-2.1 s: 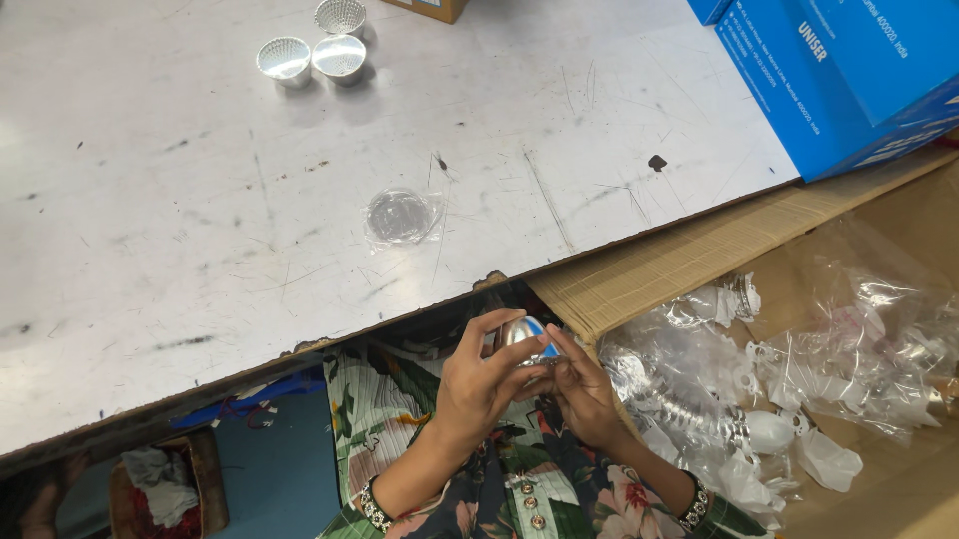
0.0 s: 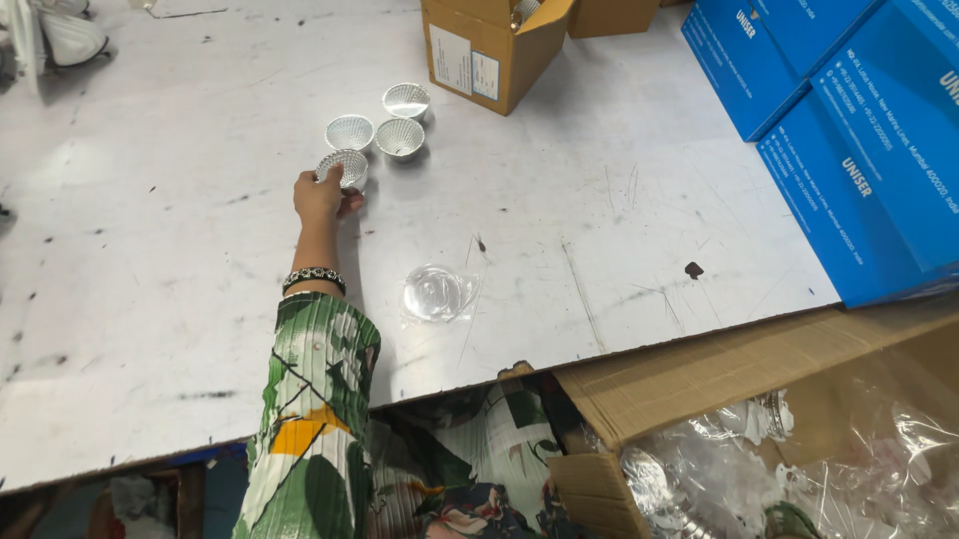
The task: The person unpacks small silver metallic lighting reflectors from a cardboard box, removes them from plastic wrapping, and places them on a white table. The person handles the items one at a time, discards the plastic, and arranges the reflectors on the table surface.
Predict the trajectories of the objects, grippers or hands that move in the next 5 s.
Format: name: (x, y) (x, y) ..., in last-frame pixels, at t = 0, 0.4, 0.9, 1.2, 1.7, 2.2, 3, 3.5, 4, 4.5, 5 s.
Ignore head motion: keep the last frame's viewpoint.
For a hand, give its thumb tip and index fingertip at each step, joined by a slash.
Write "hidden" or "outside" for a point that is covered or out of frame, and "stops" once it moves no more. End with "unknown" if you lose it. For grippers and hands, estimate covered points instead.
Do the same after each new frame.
left hand: (340, 160)/(321, 169) (345, 135)/(309, 145) (385, 328)/(371, 272) (396, 356)/(384, 293) (368, 383)/(361, 346) (380, 409)/(382, 376) outside outside/(543, 528) outside/(529, 524) outside/(527, 526) outside
right hand: outside (770, 514)/(766, 499) outside outside (758, 447)/(774, 435) (793, 471)/(785, 466) (710, 517)/(716, 512) (679, 538)/(702, 511) (685, 498)/(678, 493) (769, 505)/(754, 511) outside

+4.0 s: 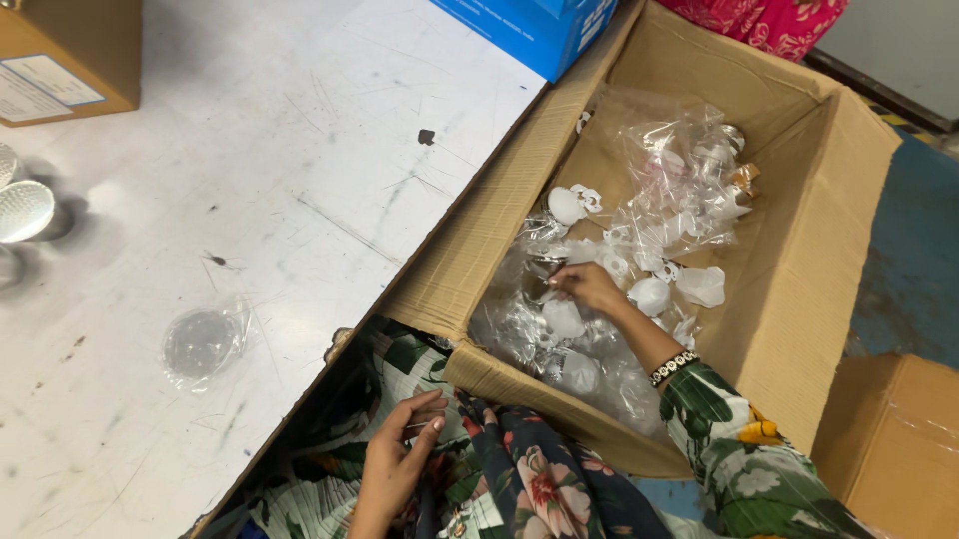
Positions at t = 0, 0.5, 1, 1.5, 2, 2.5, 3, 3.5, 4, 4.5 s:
bunch of white tissue paper: (563, 317) (575, 296) (528, 368) (472, 398) (433, 438) (464, 425) (456, 430) (442, 429) (437, 399) (400, 436)
silver faceted reflector cup: hidden hidden (552, 274) (552, 274) (539, 273) (559, 278) (585, 277) (599, 278) (617, 279) (617, 279)
silver faceted reflector cup: hidden hidden hidden hidden hidden (572, 256) (534, 257) stops
left hand: (439, 422)/(437, 394) (440, 426)/(436, 397) (518, 396)/(521, 358) (465, 399)/(463, 395) (428, 459)/(434, 448) (465, 432)/(458, 442) (460, 437)/(455, 447) (446, 438)/(449, 424) (417, 395)/(427, 369) (392, 409)/(396, 392)
right hand: (550, 280)/(547, 281) (592, 236)/(588, 248) (520, 329)/(511, 335) (493, 334)/(491, 338) (525, 252)/(557, 228) (576, 283)/(583, 239) (581, 295)/(579, 260) (544, 233)/(556, 227) (450, 398)/(442, 386) (513, 250)/(520, 232)

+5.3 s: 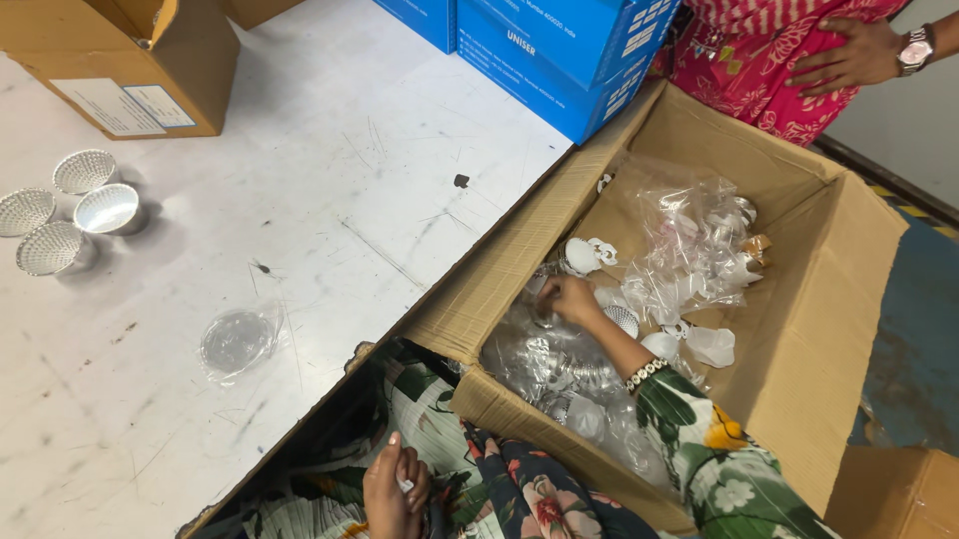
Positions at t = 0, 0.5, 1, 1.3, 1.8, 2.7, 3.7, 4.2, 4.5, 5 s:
bunch of white tissue paper: (405, 482) (401, 487) (437, 419) (401, 447) (395, 482) hidden (416, 484) (455, 451) (432, 453) (434, 477)
silver faceted reflector cup: (619, 322) (619, 322) (619, 322) (619, 322) (599, 290) (546, 312) stops
silver faceted reflector cup: (580, 256) (580, 256) (580, 256) (580, 256) (580, 256) (567, 254) (566, 293) (594, 359) (583, 370) (569, 407)
left hand: (390, 437)/(398, 474) (389, 443)/(397, 475) (405, 410)/(431, 395) (383, 416)/(397, 424) (394, 454)/(405, 447) (395, 438)/(399, 471) (423, 449)/(436, 437) (476, 436)/(488, 428) (454, 438)/(465, 429) (437, 432)/(450, 421)
right hand: (538, 302)/(535, 294) (540, 304)/(533, 301) (463, 427)/(454, 401) (505, 362)/(500, 358) (601, 296)/(607, 298) (552, 248)/(563, 245) (573, 301)/(573, 297) (588, 353)/(591, 343) (574, 352)/(574, 343) (555, 285)/(563, 283)

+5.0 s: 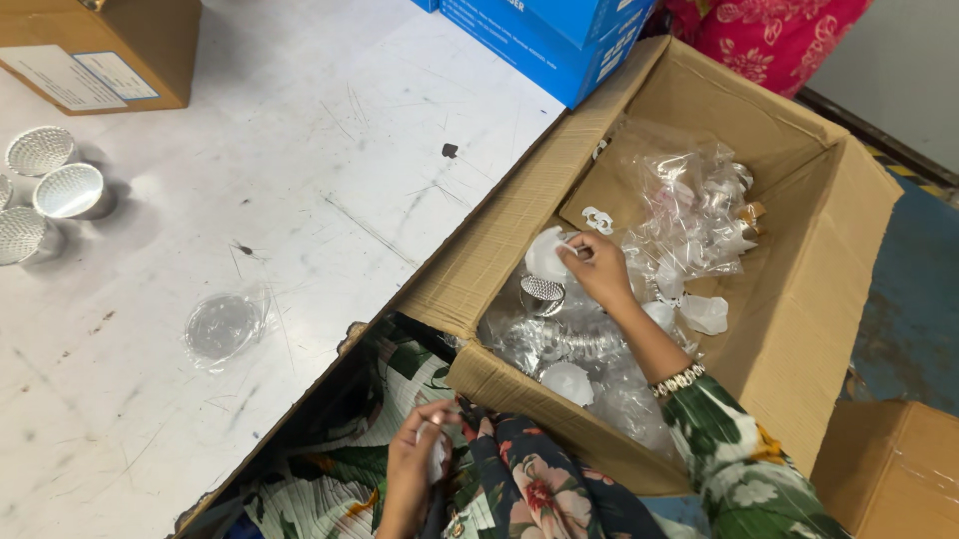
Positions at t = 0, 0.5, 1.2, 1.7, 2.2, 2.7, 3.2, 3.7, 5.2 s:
bunch of white tissue paper: (437, 454) (430, 434) (428, 446) (471, 422) (424, 450) (434, 445) (419, 458) (468, 404) (408, 462)
silver faceted reflector cup: (565, 385) (565, 385) (565, 385) (565, 385) (566, 381) (574, 259) (540, 270) stops
left hand: (439, 410)/(451, 398) (436, 415)/(439, 402) (430, 423)/(429, 421) (481, 410)/(487, 397) (424, 432)/(428, 419) (432, 429)/(435, 417) (416, 440)/(418, 428) (449, 397)/(458, 378) (400, 433)/(403, 423)
right hand: (552, 258)/(560, 256) (526, 352)/(526, 335) (583, 335)/(596, 332) (487, 443)/(487, 432) (564, 376)/(566, 354) (584, 263)/(590, 255) (568, 291)/(571, 268) (488, 376)/(487, 355) (582, 290)/(591, 284)

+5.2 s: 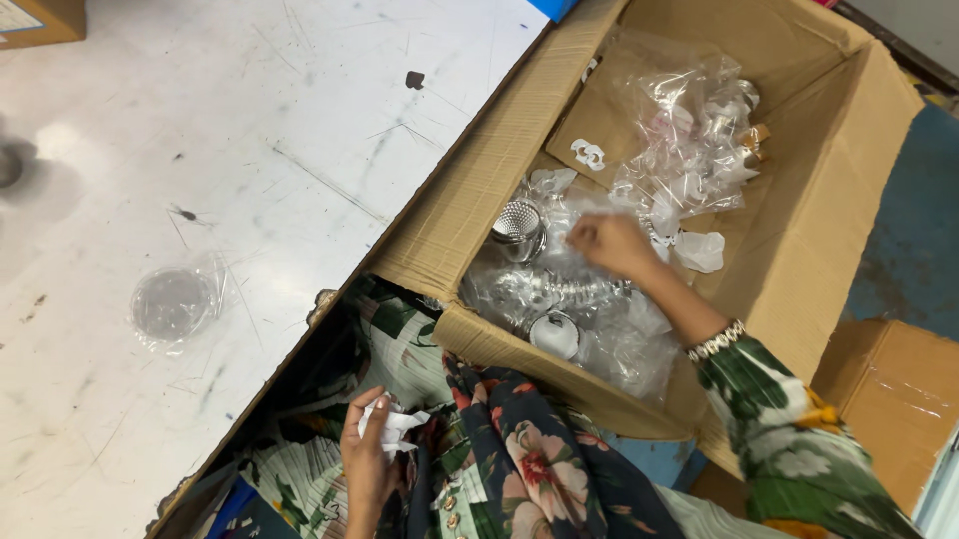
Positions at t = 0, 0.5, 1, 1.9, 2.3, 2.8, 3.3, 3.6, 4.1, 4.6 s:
bunch of white tissue paper: (393, 427) (401, 422) (405, 418) (373, 379) (423, 356) hidden hidden hidden (491, 254) (665, 212)
left hand: (382, 400)/(385, 390) (390, 397)/(393, 386) (392, 394)/(397, 382) (345, 363)/(344, 337) (439, 362)/(416, 353) (401, 330)/(380, 291) (411, 364)/(351, 331) (388, 376)/(372, 352) (394, 397)/(396, 382) (426, 358)/(425, 346)
right hand: (561, 247)/(571, 238) (551, 337)/(547, 304) (561, 353)/(559, 350) (396, 393)/(372, 361) (405, 294)/(349, 328) (395, 303)/(374, 323) (396, 303)/(425, 353) (418, 271)/(423, 319) (481, 240)/(472, 228) (672, 174)/(653, 205)

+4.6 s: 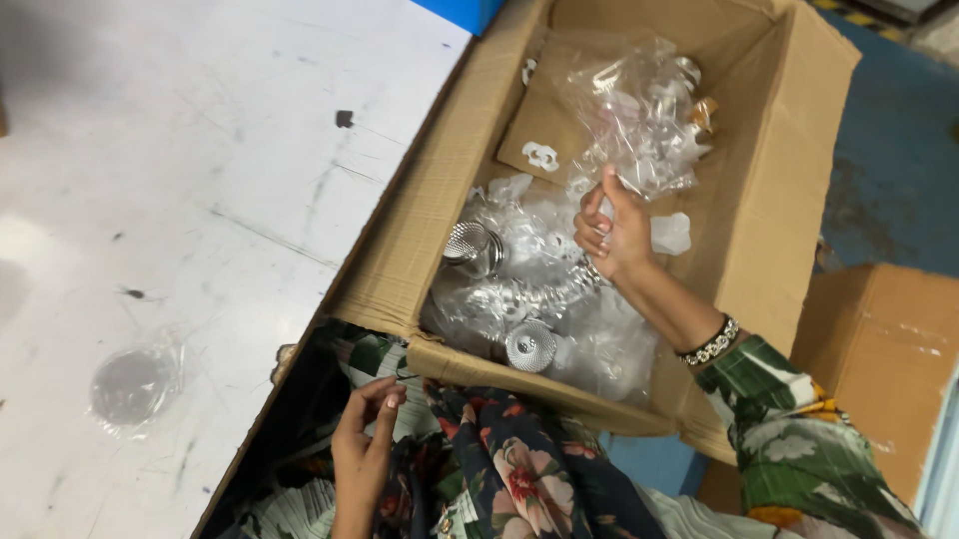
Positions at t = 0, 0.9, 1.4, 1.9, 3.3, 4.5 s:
silver faceted reflector cup: (468, 243) (468, 243) (468, 243) (468, 243) (483, 237) (503, 222)
left hand: (393, 399)/(391, 385) (412, 386)/(410, 370) (393, 420)/(390, 402) (388, 431)/(387, 413) (365, 439)/(364, 421) (196, 385)/(124, 344)
right hand: (605, 175)/(592, 209) (641, 278)/(617, 253) (620, 334)/(610, 306) (609, 345)/(584, 322) (485, 260)/(486, 216) (511, 213)/(516, 218)

